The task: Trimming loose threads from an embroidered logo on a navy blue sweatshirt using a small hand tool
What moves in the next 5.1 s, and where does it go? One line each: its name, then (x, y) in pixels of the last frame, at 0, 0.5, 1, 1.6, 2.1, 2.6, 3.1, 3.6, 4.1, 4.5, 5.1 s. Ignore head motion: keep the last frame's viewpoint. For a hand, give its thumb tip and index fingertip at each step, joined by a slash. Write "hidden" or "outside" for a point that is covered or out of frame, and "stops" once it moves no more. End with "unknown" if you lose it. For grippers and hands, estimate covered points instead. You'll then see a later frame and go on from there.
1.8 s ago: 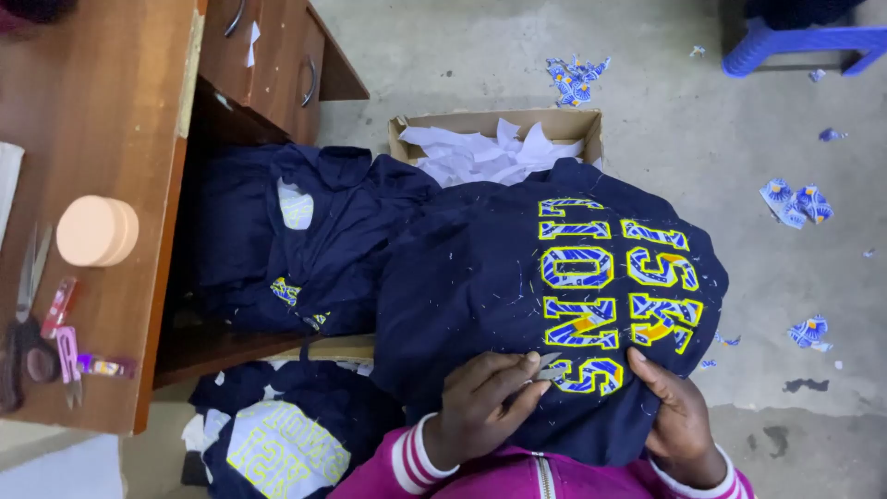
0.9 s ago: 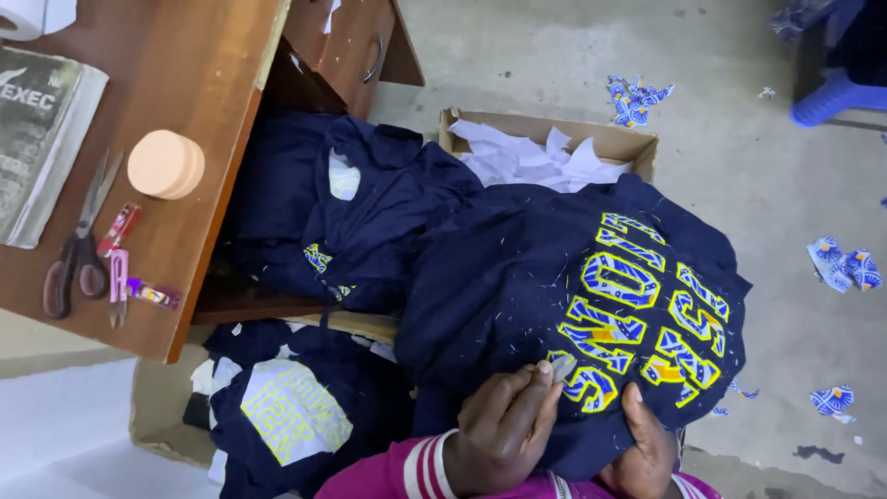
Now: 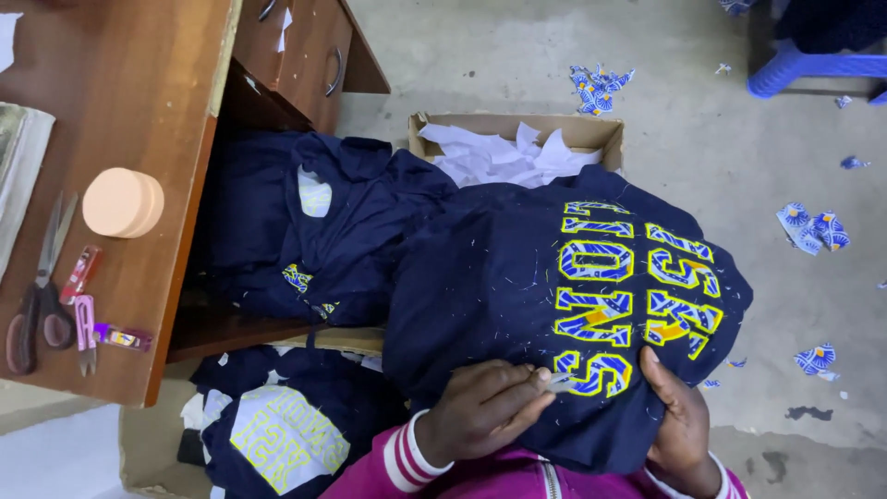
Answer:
small metal thread snips: (556, 381) (565, 382) (567, 388) (574, 393) (577, 397) (577, 393) (574, 381) (595, 370) (586, 299) (572, 311) (546, 331)
navy ISK LIONS sweatshirt: (568, 312) (581, 307) (591, 308) (636, 313) (648, 308) (668, 314) (628, 312) (629, 315) (651, 318) (668, 320) (726, 275)
navy ISK LIONS sweatshirt: (352, 211) (352, 211) (352, 211) (352, 211) (352, 211) (352, 211) (352, 211) (352, 211) (352, 211) (447, 205) (518, 250)
left hand: (550, 396)/(547, 379) (555, 391)/(555, 382) (562, 403)/(556, 384) (573, 404)/(567, 387) (571, 409)/(568, 395) (575, 404)/(571, 382) (574, 391)/(567, 368) (605, 387)/(607, 360) (597, 305)/(602, 295) (413, 218)/(418, 207) (612, 417)/(645, 419)
right hand: (642, 383)/(647, 355) (629, 396)/(646, 357) (623, 405)/(640, 354) (630, 384)/(624, 341) (625, 397)/(623, 357) (627, 371)/(620, 326) (625, 410)/(620, 374) (674, 391)/(687, 356) unknown

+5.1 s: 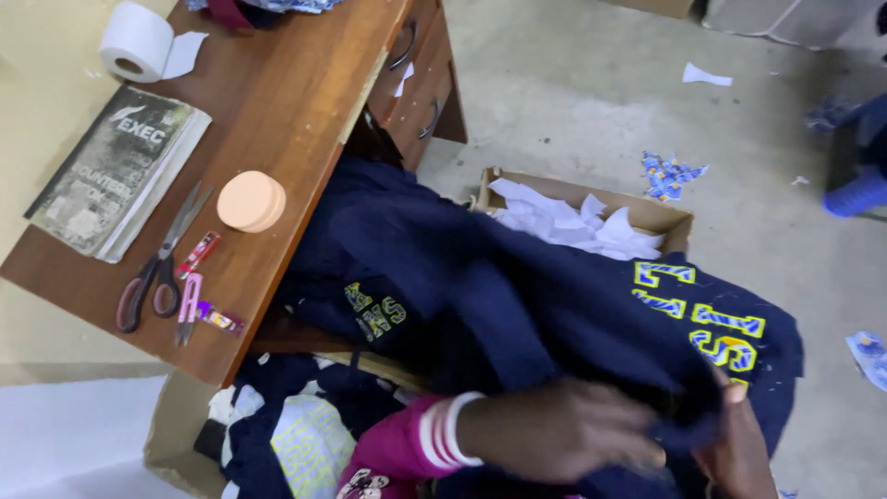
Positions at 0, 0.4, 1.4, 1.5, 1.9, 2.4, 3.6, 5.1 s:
small metal thread snips: (549, 373) (528, 389) (634, 434) (640, 438) (544, 404) (559, 383) (570, 374) (550, 386)
navy ISK LIONS sweatshirt: (693, 326) (698, 299) stops
navy ISK LIONS sweatshirt: (520, 298) (525, 354) (546, 320) (566, 324) (581, 335) (571, 329) (569, 324) (547, 334)
left hand: (612, 458)/(644, 461) (513, 383)/(547, 369) (655, 467)/(663, 488) (654, 468)/(670, 475) (576, 411)/(597, 410) (555, 397)/(554, 364) (557, 392)/(564, 367) (551, 410)/(539, 377)
right hand: (717, 385)/(675, 364) (606, 399)/(617, 341) (634, 404)/(620, 377) (658, 388)/(644, 368) (635, 379)/(606, 363) (629, 420)/(628, 396) (629, 431)/(626, 410) (599, 416)/(604, 391)

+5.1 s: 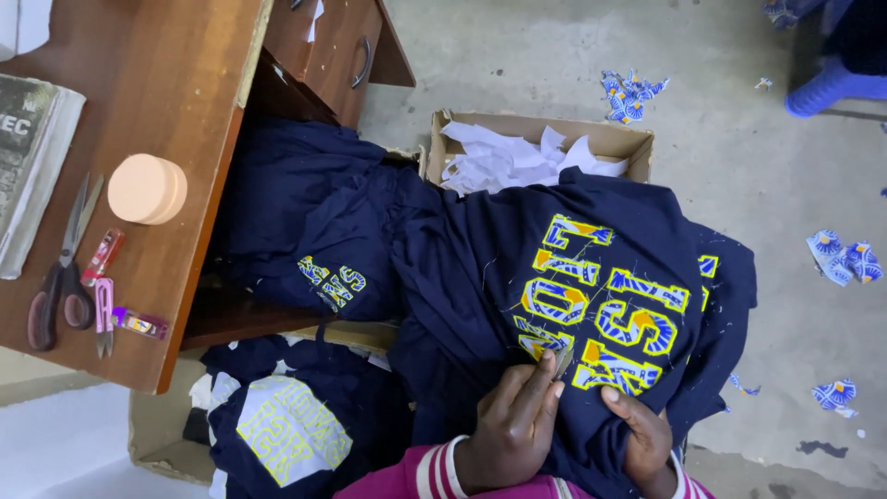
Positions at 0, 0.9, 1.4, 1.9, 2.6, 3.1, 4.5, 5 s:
small metal thread snips: (560, 363) (557, 360) (561, 362) (568, 364) (562, 367) (566, 365) (592, 358) (599, 351)
left hand: (558, 388)/(550, 354) (555, 383)/(546, 353) (559, 382)/(551, 353) (565, 388)/(557, 357) (561, 388)/(553, 360) (563, 387)/(556, 359) (562, 363)/(596, 344) (570, 353)/(599, 337)
right hand: (605, 391)/(612, 367) (602, 394)/(618, 366) (606, 408)/(611, 390) (608, 398)/(609, 382) (611, 399)/(618, 380) (609, 405)/(612, 387) (658, 409)/(649, 385) (646, 412)/(652, 386)

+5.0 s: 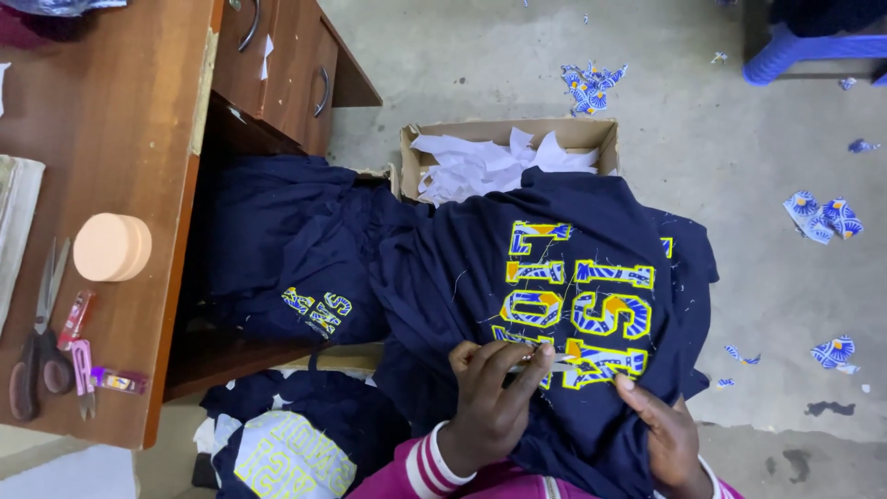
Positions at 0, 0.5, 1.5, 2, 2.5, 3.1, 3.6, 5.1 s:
small metal thread snips: (552, 360) (552, 362) (551, 369) (570, 376) (561, 368) (557, 371) (603, 409) (572, 368)
left hand: (527, 365)/(548, 347) (521, 373)/(546, 348) (529, 368)/(547, 354) (550, 379)/(565, 359) (551, 365)/(563, 347) (552, 368)/(563, 346) (606, 374)/(609, 370) (562, 382)/(573, 348)
right hand: (623, 408)/(625, 381) (626, 406)/(622, 382) (632, 403)/(625, 380) (646, 371)/(641, 330) (636, 372)/(628, 343) (641, 364)/(633, 332) (635, 370)/(627, 350) (627, 356)/(617, 321)

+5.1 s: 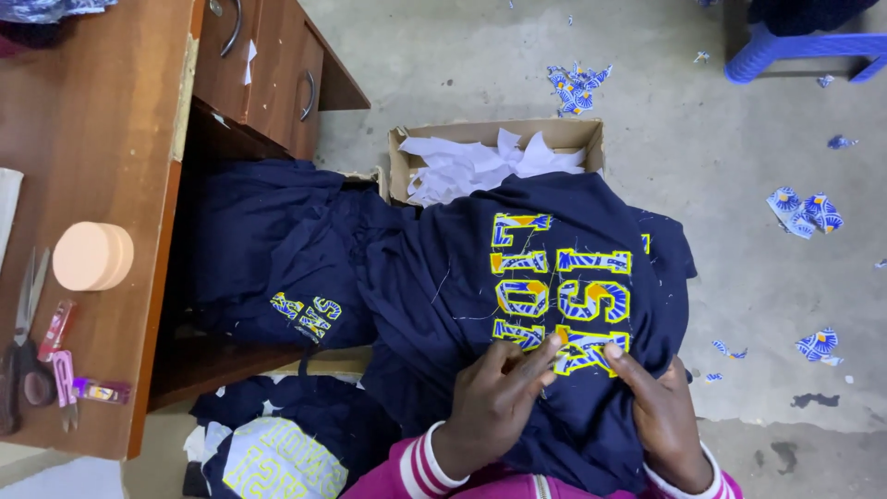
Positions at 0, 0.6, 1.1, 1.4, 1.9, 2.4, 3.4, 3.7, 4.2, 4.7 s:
small metal thread snips: (554, 360) (567, 363) (568, 364) (567, 364) (570, 358) (566, 347) (573, 342) (571, 341) (592, 373) (600, 377)
left hand: (546, 375)/(554, 340) (564, 378)/(559, 350) (562, 377)/(561, 352) (564, 378)/(560, 348) (564, 372)/(561, 342) (560, 357)/(558, 328) (561, 353)/(567, 325) (556, 349)/(564, 327) (578, 379)/(587, 352) (592, 386)/(602, 362)
right hand: (607, 347)/(598, 313) (602, 350)/(596, 338) (599, 354)/(593, 341) (600, 353)/(594, 337) (601, 354)/(595, 329) (603, 355)/(597, 326) (615, 373)/(614, 349) (614, 364)/(612, 341) (649, 343)/(634, 317) (634, 353)/(614, 335)

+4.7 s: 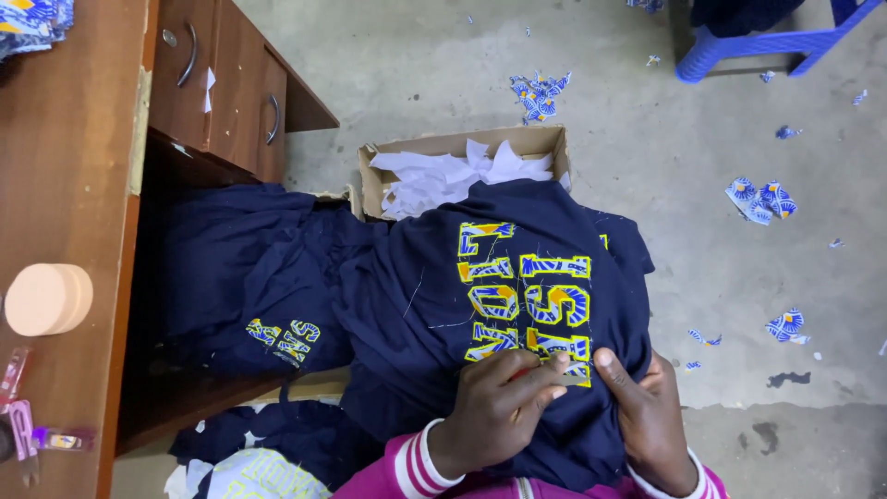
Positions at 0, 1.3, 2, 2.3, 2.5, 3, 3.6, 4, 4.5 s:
small metal thread snips: (565, 374) (526, 361) (547, 360) (562, 369) (568, 366) (568, 363) (558, 368) (534, 358) (559, 363)
left hand: (559, 384)/(566, 360) (547, 380)/(545, 336) (550, 378)/(559, 341) (559, 381)/(564, 351) (561, 377)/(569, 352) (559, 376)/(566, 354) (584, 387)/(573, 333) (554, 337)/(552, 340) (554, 380)/(552, 349)
right hand: (598, 348)/(580, 332) (602, 349)/(582, 322) (606, 342)/(599, 309) (600, 347)/(600, 320) stops

